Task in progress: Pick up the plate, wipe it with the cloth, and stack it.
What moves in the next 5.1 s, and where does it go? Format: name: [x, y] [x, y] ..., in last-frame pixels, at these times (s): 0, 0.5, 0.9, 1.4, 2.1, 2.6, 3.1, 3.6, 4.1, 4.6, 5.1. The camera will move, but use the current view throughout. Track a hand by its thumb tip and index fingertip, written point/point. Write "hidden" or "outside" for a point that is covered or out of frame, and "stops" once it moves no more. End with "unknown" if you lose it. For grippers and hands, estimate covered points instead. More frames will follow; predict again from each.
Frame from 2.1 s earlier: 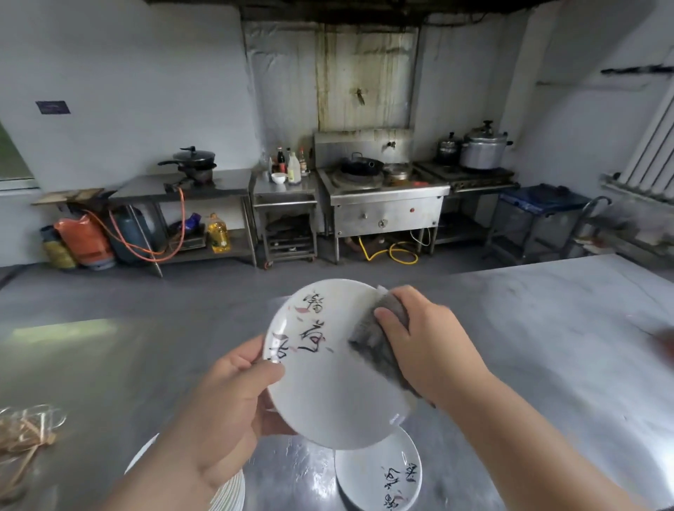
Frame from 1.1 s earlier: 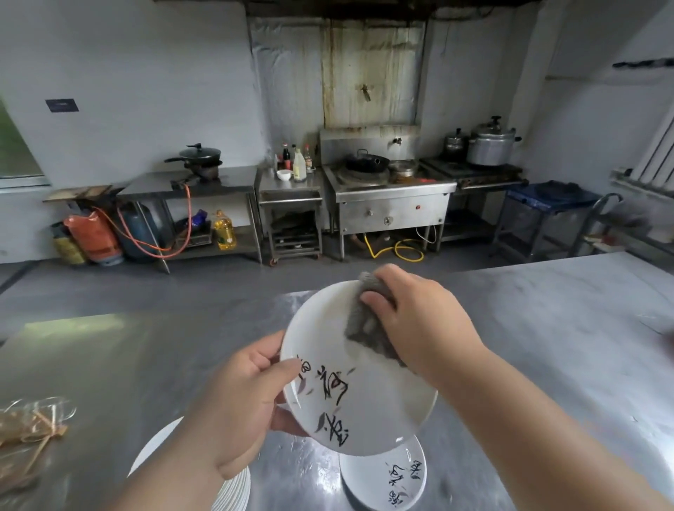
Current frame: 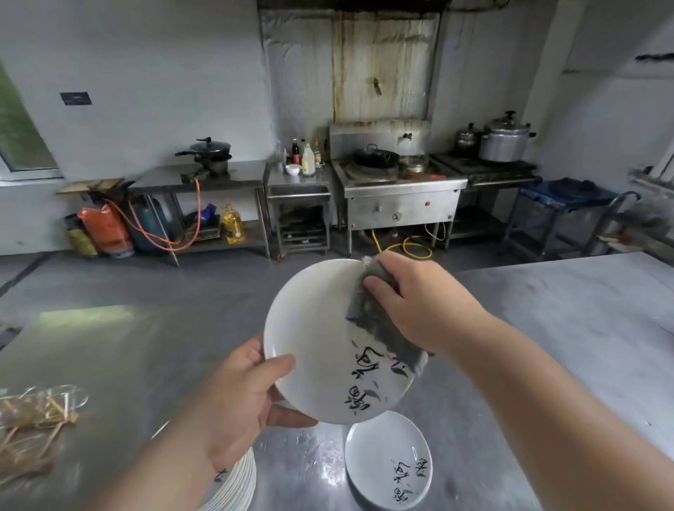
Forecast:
white plate with calligraphy: [341, 341] [324, 324] [318, 310] [320, 355] [333, 344] [303, 342] [302, 350] [294, 346] [304, 339] [297, 343] [290, 339]
gray cloth: [381, 314] [366, 358] [357, 349] [390, 360] [403, 352] [383, 333] [312, 325] [324, 353] [334, 328] [333, 313] [329, 338]
left hand: [296, 362]/[309, 346] [288, 361]/[296, 350] [285, 351]/[292, 326] [275, 381]/[289, 368] [246, 349]/[275, 333] [262, 350]/[267, 313] [275, 354]/[275, 313] [262, 351]/[267, 308] [278, 348]/[281, 303] [268, 351]/[272, 307] [265, 349]/[262, 302]
right hand: [366, 277]/[379, 281] [381, 321]/[385, 342] [370, 319]/[375, 330] [393, 312]/[388, 335] [414, 313]/[387, 325] [395, 302]/[376, 284] [321, 363]/[319, 320] [301, 381]/[337, 330] [341, 325]/[337, 314] [302, 383]/[313, 314] [308, 391]/[322, 319]

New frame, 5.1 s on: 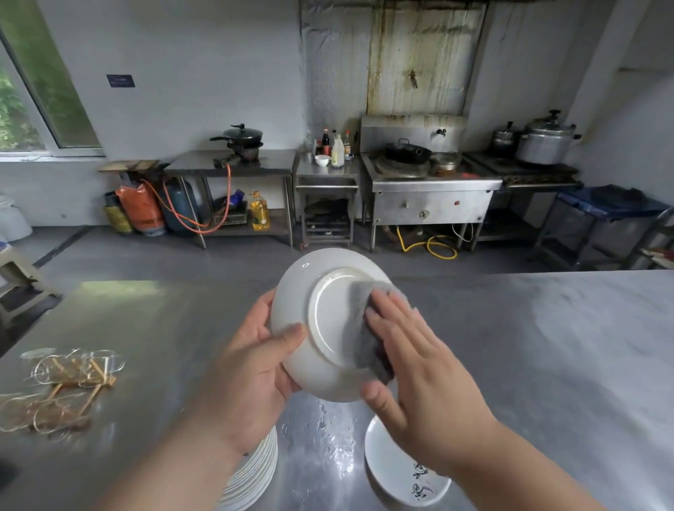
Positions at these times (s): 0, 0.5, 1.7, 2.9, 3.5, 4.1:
white plate with calligraphy: [336, 325] [344, 334] [365, 331] [365, 313] [356, 303] [372, 294]
gray cloth: [376, 327] [388, 330] [411, 321] [411, 314] [391, 328] [415, 306]
left hand: [313, 332]/[309, 286] [316, 338]/[321, 294] [337, 345]/[338, 303] [344, 327]/[359, 306] [313, 299]/[346, 284] [354, 306]/[377, 284]
right hand: [357, 377]/[367, 308] [356, 407]/[367, 314] [414, 320]/[413, 271] [395, 332]/[431, 278] [357, 359]/[406, 297] [400, 317]/[428, 271]

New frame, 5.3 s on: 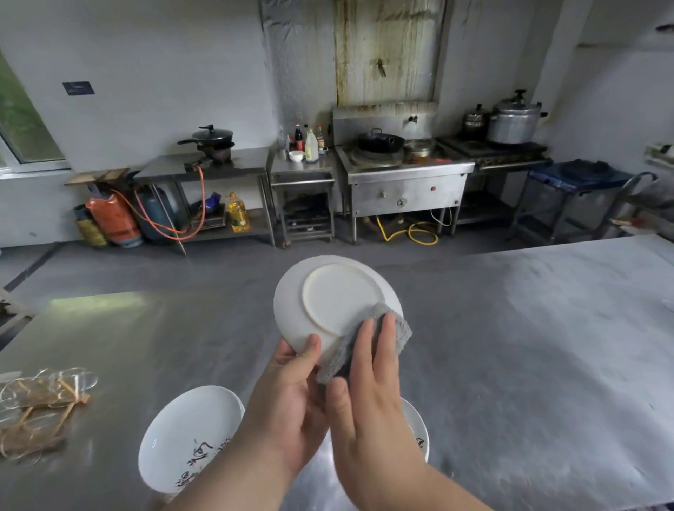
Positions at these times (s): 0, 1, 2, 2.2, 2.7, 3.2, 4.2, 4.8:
white plate with calligraphy: [338, 311] [400, 423] [386, 435] stops
gray cloth: [364, 341] [465, 454] [438, 466] [437, 461] [328, 410] [247, 446] [287, 335] [340, 283]
white plate with calligraphy: [192, 439] [192, 439] [192, 439] [192, 439] [192, 439] [194, 435] [194, 336] [281, 296]
left hand: [322, 334]/[337, 312] [371, 441]/[365, 452] [342, 427]/[339, 424] [345, 423]/[337, 420] [235, 404]/[236, 408] [150, 447]/[134, 465] [151, 363]/[162, 334] [236, 334]/[250, 290]
right hand: [342, 379]/[372, 320] [444, 392]/[434, 427] [420, 427]/[428, 428] [421, 419]/[436, 426] [313, 387]/[323, 385] [237, 425]/[245, 423] [283, 315]/[287, 300] [261, 357]/[309, 276]

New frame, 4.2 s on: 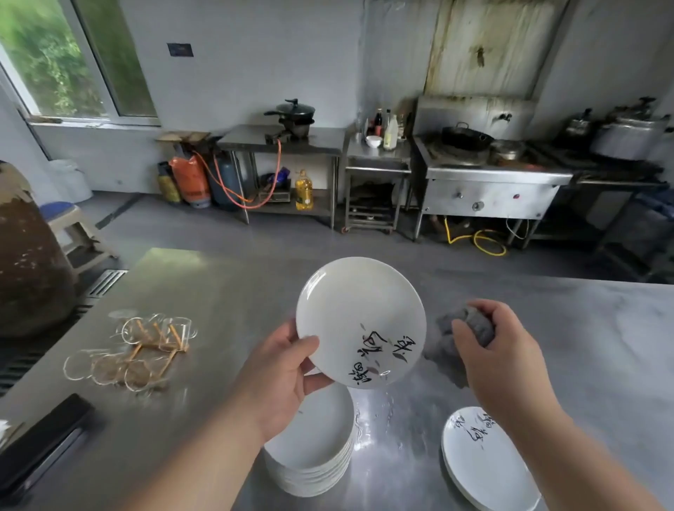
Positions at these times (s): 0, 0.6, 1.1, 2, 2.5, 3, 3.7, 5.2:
gray cloth: [461, 342] [587, 305] [619, 309] [586, 356] [576, 352] [535, 331] [578, 291] [597, 315]
white plate with calligraphy: [361, 322] [513, 306] [561, 311] [537, 299] [531, 305] [545, 345] [512, 325] [504, 307]
left hand: [320, 342]/[328, 313] [470, 341]/[473, 292] [514, 345]/[530, 293] [501, 345]/[505, 284] [489, 344]/[496, 290] [495, 366]/[509, 320] [476, 351]/[490, 312] [466, 349]/[477, 282]
right hand: [458, 319]/[464, 303] [496, 372]/[525, 287] [584, 413]/[546, 297] [545, 453]/[523, 345] [532, 450]/[513, 336] [521, 444]/[485, 322] [532, 351]/[523, 262] [547, 388]/[547, 303]

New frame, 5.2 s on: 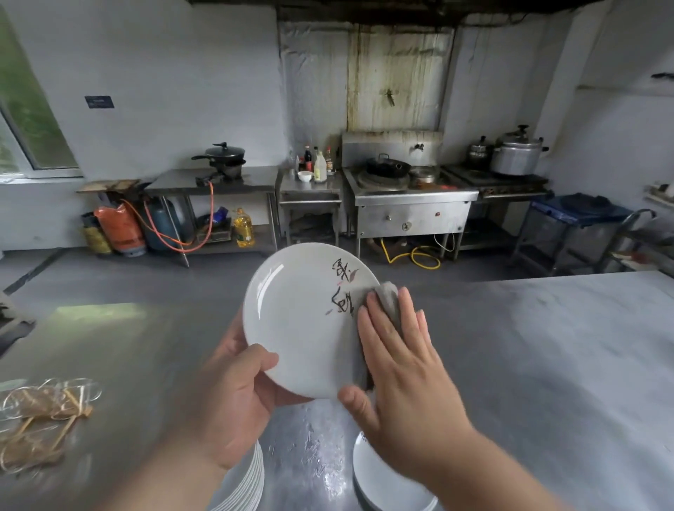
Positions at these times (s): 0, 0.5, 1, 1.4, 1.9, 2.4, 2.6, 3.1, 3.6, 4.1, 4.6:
gray cloth: [383, 316] [372, 329] [376, 293] [353, 352] [364, 355] [423, 423] [438, 433] [426, 430] [429, 347] [337, 357] [336, 363]
white plate with calligraphy: [315, 320] [315, 312] [317, 319] [308, 309] [321, 310] [324, 356] [325, 365] [339, 402] [330, 374] [319, 367] [316, 373]
left hand: [279, 362]/[291, 302] [295, 361]/[293, 298] [282, 352]/[306, 308] [294, 354]/[296, 306] [310, 353]/[313, 310] [283, 388]/[304, 350] [280, 395]/[291, 393] [253, 352]/[296, 345] [288, 374]/[299, 344] [289, 362]/[300, 335] [284, 371]/[298, 339]
right hand: [332, 385]/[361, 311] [331, 380]/[359, 312] [361, 330]/[366, 271] [317, 408]/[337, 327] [324, 397]/[342, 335] [386, 343]/[383, 352] [391, 361]/[390, 376] [394, 340]/[392, 362] [432, 315]/[435, 300] [289, 462]/[292, 356] [278, 471]/[287, 360]

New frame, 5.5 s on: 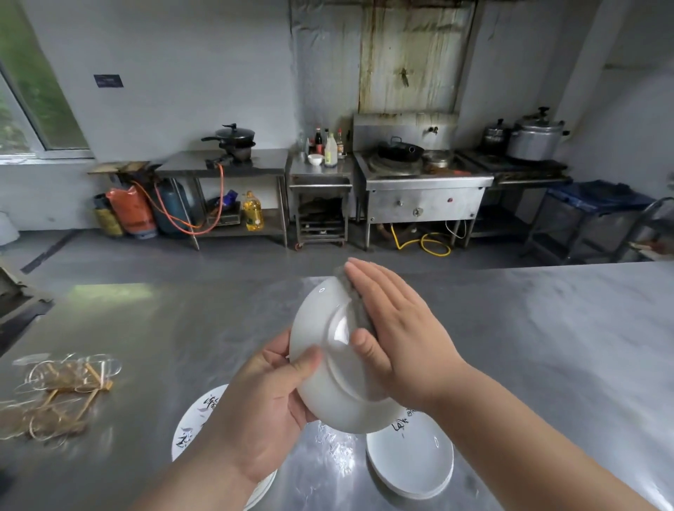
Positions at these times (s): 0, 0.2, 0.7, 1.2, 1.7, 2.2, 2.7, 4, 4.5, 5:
gray cloth: [356, 306] [372, 333] [393, 332] [384, 309] [380, 300] [397, 324] [387, 324] [403, 330] [398, 296] [427, 297]
white plate with calligraphy: [350, 353] [345, 359] [345, 338] [348, 333] [358, 354] [343, 336] [343, 305] [359, 317] [355, 324] [379, 332]
left hand: [322, 348]/[339, 322] [326, 359]/[340, 334] [312, 340]/[322, 311] [315, 335]/[329, 307] [326, 321]/[344, 313] [308, 332]/[334, 316] [311, 308]/[337, 288] [338, 318]/[357, 297] [310, 313]/[343, 301] [333, 328]/[363, 313]
right hand: [350, 325]/[353, 267] [360, 355]/[373, 290] [391, 346]/[399, 293] [382, 322]/[389, 271] [387, 303]/[371, 266] [369, 357]/[391, 296] [381, 340]/[407, 289] [387, 337]/[420, 290] [401, 296]/[400, 260] [444, 285]/[425, 262]

